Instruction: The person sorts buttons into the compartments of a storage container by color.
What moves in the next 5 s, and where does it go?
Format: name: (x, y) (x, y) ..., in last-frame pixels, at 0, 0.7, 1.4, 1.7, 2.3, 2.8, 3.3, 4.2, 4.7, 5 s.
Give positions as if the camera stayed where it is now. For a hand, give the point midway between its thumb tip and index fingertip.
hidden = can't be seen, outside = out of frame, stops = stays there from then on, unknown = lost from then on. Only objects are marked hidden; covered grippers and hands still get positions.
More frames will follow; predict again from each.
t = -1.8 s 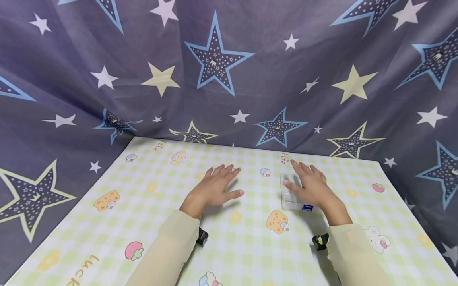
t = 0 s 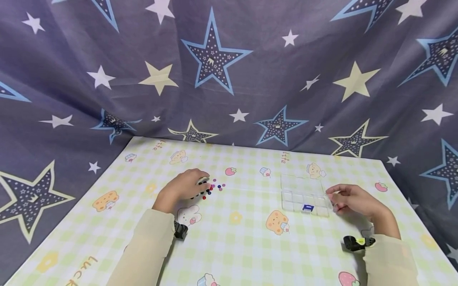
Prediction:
dark blue button: hidden hidden hidden hidden hidden hidden hidden (213, 176) (232, 171) (246, 174)
left hand: (204, 180) (205, 180) (200, 180) (200, 181) (199, 182) (199, 183) (199, 183) (206, 176) (224, 171) (239, 174)

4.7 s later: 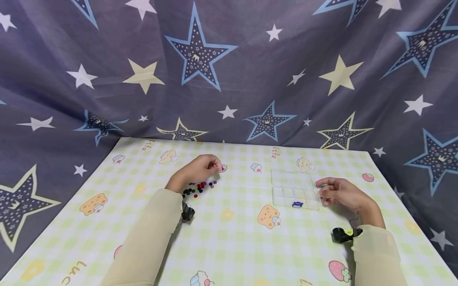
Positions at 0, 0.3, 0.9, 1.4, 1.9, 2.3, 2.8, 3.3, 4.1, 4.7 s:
dark blue button: (223, 168) (237, 171) (260, 177) (273, 182) (277, 186) stops
left hand: (215, 169) (229, 171) (251, 177) (264, 182) (268, 185) (266, 184) (249, 179) (224, 178) (205, 181) (204, 184)

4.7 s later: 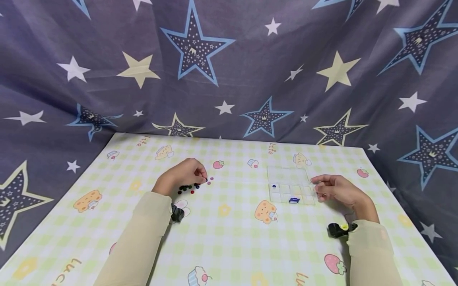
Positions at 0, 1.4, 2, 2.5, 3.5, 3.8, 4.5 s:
dark blue button: (206, 180) (207, 184) (206, 185) (207, 182) (226, 176) (235, 176) (257, 176)
left hand: (201, 180) (201, 185) (200, 184) (200, 182) (219, 175) (228, 176) (248, 176)

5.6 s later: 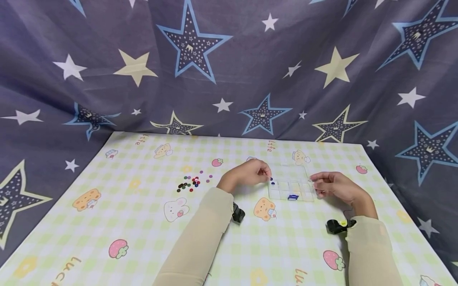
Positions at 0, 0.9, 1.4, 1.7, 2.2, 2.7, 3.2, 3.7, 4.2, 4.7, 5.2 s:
left hand: (262, 178) (252, 177) (239, 176) (231, 175) (210, 175) (196, 177) (192, 183) stops

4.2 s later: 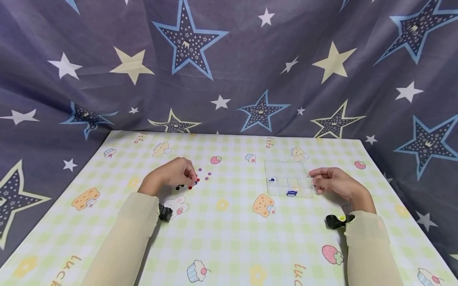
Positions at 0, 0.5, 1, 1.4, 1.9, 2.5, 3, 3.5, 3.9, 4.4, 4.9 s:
dark blue button: (195, 183) (195, 183) (196, 183) (200, 179) (207, 174) (222, 170) (236, 169) (248, 169) (256, 169) (265, 171) (272, 174)
left hand: (189, 183) (189, 183) (190, 183) (193, 179) (200, 175) (215, 170) (229, 169) (240, 168) (248, 169) (257, 171) (262, 174)

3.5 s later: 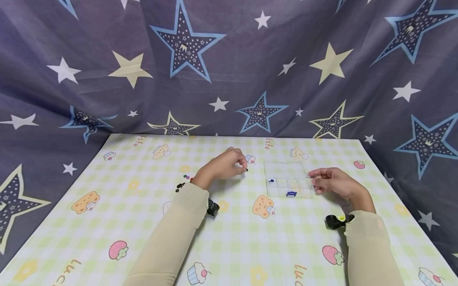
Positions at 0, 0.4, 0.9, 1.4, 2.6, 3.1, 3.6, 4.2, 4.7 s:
dark blue button: (247, 170) (255, 171) (265, 172) (271, 175) (272, 180) stops
left hand: (239, 170) (247, 171) (256, 172) (261, 175) (252, 175) (235, 171) (214, 168) (197, 166) (193, 168)

